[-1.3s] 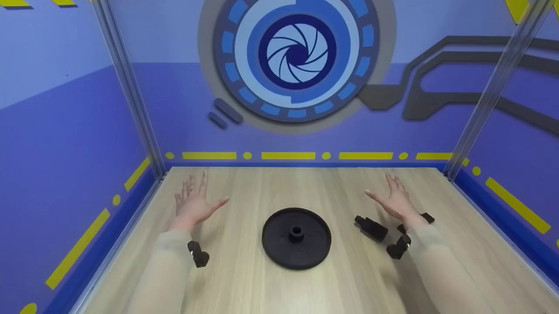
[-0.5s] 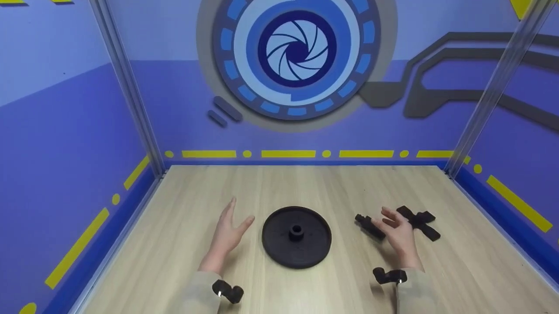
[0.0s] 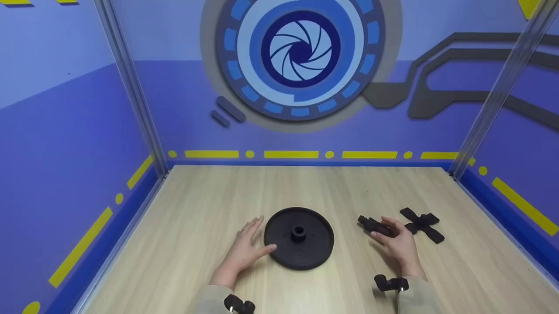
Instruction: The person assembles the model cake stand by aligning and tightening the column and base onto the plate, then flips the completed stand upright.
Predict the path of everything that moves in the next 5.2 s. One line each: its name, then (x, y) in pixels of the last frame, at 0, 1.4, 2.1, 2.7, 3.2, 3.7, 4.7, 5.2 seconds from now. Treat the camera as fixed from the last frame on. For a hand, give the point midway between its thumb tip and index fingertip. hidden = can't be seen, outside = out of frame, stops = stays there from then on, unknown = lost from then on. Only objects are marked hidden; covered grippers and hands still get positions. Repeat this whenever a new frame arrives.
black cylindrical column: (376, 228) (377, 227) (366, 218) (350, 216) (327, 217) (311, 214) (300, 222) (300, 223)
right hand: (380, 228) (381, 231) (370, 220) (355, 214) (332, 217) (315, 214) (304, 218) (303, 219)

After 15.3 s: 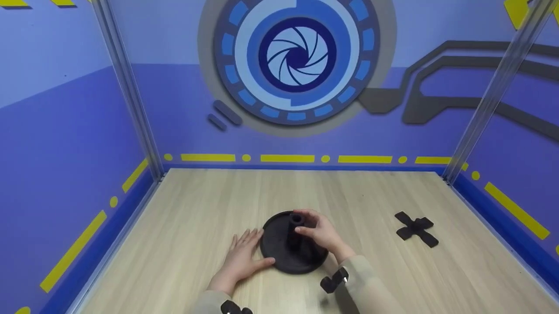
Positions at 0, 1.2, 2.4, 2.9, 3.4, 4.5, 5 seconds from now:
right hand: (297, 222) (298, 223) (338, 217) (398, 207) (431, 218) (428, 237) (422, 233)

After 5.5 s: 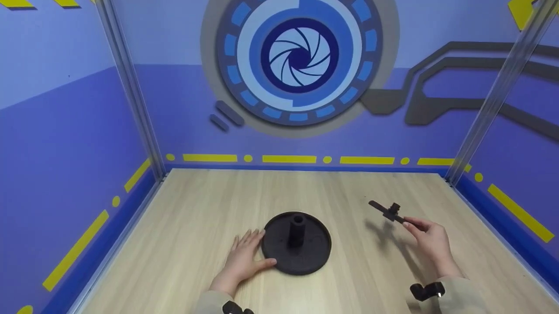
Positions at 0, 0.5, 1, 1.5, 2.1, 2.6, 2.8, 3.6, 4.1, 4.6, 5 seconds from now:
black cross-shaped base: (390, 214) (374, 211) (358, 210) (333, 209) (307, 207) (299, 212) stops
right hand: (406, 223) (393, 218) (378, 213) (353, 209) (326, 207) (317, 211) (316, 213) (317, 219) (315, 225) (314, 227) (326, 214)

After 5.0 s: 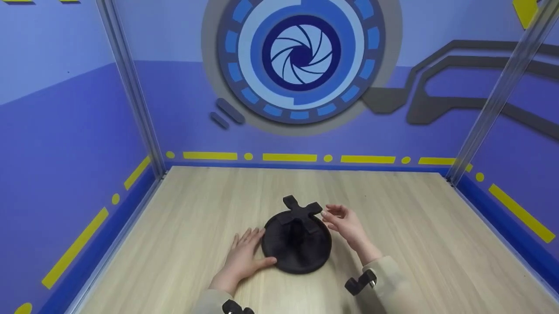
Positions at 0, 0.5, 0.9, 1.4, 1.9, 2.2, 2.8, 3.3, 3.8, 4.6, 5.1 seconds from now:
right hand: (326, 213) (320, 209) (321, 211) (321, 218) (318, 224) (315, 228) (310, 233) (325, 213) (324, 210) (321, 216) (319, 221)

